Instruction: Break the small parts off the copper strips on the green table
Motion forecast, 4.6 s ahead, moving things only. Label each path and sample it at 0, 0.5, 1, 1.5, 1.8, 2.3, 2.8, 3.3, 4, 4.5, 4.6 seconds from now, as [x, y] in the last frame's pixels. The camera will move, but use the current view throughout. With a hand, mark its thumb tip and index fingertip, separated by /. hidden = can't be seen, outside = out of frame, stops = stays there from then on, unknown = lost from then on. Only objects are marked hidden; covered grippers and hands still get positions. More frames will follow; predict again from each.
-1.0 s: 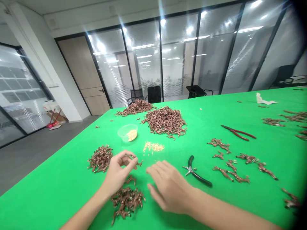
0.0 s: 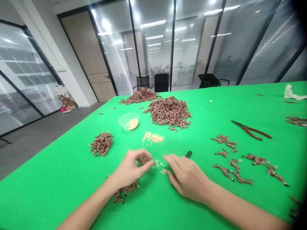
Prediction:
copper-brown figurine piece: [146, 160] [146, 159] [147, 162] hidden hidden hidden [149, 172] [149, 171] [156, 179] [158, 184] [159, 186]
left hand: [154, 162]/[153, 163] [151, 160]/[152, 158] [151, 165]/[153, 163] [151, 166]/[156, 167] [151, 169]/[161, 170] [154, 175]/[158, 173] [154, 174]/[156, 172] [154, 175]/[158, 174] [167, 188]/[165, 176] [169, 196]/[164, 184] [169, 197]/[167, 185]
right hand: [170, 171]/[163, 160] [171, 178]/[164, 170] [169, 183]/[165, 179] [169, 189]/[162, 185] [170, 189]/[162, 186] [170, 184]/[166, 184] outside/[161, 216] outside [170, 184]/[170, 189] [171, 180]/[169, 183] [171, 180]/[168, 182]

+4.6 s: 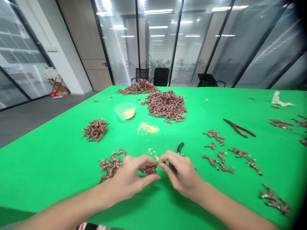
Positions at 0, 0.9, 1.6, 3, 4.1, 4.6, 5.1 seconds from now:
copper-brown figurine piece: [150, 169] [150, 172] [152, 173] [152, 173] [149, 163] stops
left hand: [159, 179]/[158, 169] [160, 181]/[159, 164] [160, 181]/[161, 162] [162, 183]/[160, 165] [160, 170]/[157, 159] [161, 171]/[155, 162] [160, 168]/[155, 159]
right hand: [162, 164]/[160, 166] [161, 167]/[158, 172] [163, 168]/[161, 174] [163, 170]/[161, 175] [164, 168]/[154, 155] [163, 169]/[154, 161] [163, 165]/[158, 155]

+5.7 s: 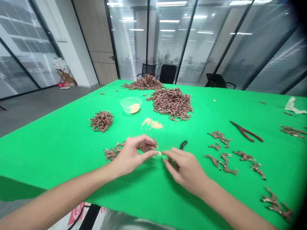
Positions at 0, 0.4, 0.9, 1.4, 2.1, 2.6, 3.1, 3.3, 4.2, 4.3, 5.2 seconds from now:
copper-brown figurine piece: [149, 148] [149, 151] [151, 149] [152, 153] [152, 150] [152, 152] hidden hidden hidden hidden [156, 158]
left hand: [159, 154]/[156, 147] [159, 157]/[157, 150] [161, 156]/[156, 145] [160, 159]/[159, 149] [159, 153]/[163, 154] [160, 156]/[163, 158] [155, 158]/[159, 160] [154, 158]/[159, 158] [155, 160]/[159, 161] [154, 160]/[159, 160] [160, 161]/[161, 166]
right hand: [166, 161]/[160, 154] [157, 176]/[153, 167] outside/[152, 202] [148, 218]/[155, 224] [159, 150]/[160, 155] [157, 156]/[161, 160] [156, 157]/[157, 163] [159, 158]/[158, 164] [160, 160]/[159, 165] [160, 159]/[159, 165] [161, 154]/[156, 154]

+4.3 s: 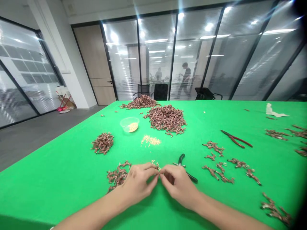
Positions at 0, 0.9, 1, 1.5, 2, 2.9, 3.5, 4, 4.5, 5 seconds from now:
copper-brown figurine piece: hidden [158, 174] [158, 173] [160, 171] [160, 173] [160, 178] [159, 174] [161, 173] [162, 175] [161, 179]
left hand: [156, 176]/[160, 176] [161, 177]/[163, 181] [163, 177]/[164, 182] [159, 174]/[161, 174] [158, 175]/[161, 177] [158, 178]/[162, 182] [162, 181]/[162, 183] [164, 181]/[166, 180] [164, 179]/[166, 181] [163, 186]/[163, 184]
right hand: [161, 175]/[161, 181] [161, 169]/[157, 170] [162, 170]/[158, 171] [164, 167]/[163, 172] [163, 167]/[163, 174] [161, 168]/[162, 177] stops

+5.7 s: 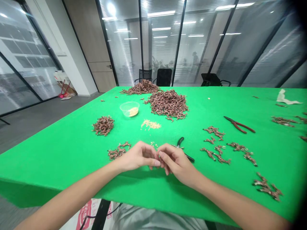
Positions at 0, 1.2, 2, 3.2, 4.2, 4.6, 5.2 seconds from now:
copper-brown figurine piece: [158, 158] [148, 143] [147, 141] [158, 153] [161, 141] [161, 144] [162, 147]
left hand: [161, 165]/[161, 164] [151, 140]/[151, 142] [151, 146]/[149, 143] [158, 158]/[161, 155] [163, 147]/[164, 144] [162, 148]/[161, 145] [163, 151]/[161, 147]
right hand: [159, 153]/[157, 158] [160, 168]/[161, 160] [152, 212]/[154, 207] [160, 156]/[161, 160] [163, 142]/[163, 148] [165, 143]/[164, 148] [164, 145]/[164, 150]

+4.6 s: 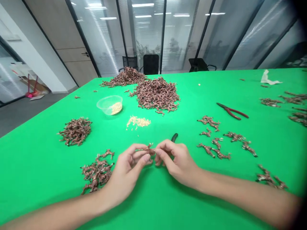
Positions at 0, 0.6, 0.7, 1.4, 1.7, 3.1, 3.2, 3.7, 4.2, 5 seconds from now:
copper-brown figurine piece: [151, 151] [152, 154] [152, 154] [152, 154] [151, 153] [151, 155] [151, 156] [152, 159] [152, 159] [153, 161]
left hand: [152, 157]/[151, 151] [154, 161]/[151, 154] [153, 159]/[151, 153] [154, 159]/[152, 154] [153, 160]/[152, 154] [154, 163]/[152, 157] [154, 163]/[151, 158] [155, 166]/[155, 160] [157, 168]/[157, 160] [157, 169]/[157, 164]
right hand: [155, 150]/[155, 156] [155, 152]/[155, 158] [155, 152]/[155, 158] [155, 154]/[156, 159] [155, 154]/[155, 159] [154, 156]/[155, 160] [155, 157]/[155, 161] [151, 160]/[157, 164] [151, 163]/[156, 167] [151, 167]/[156, 169]

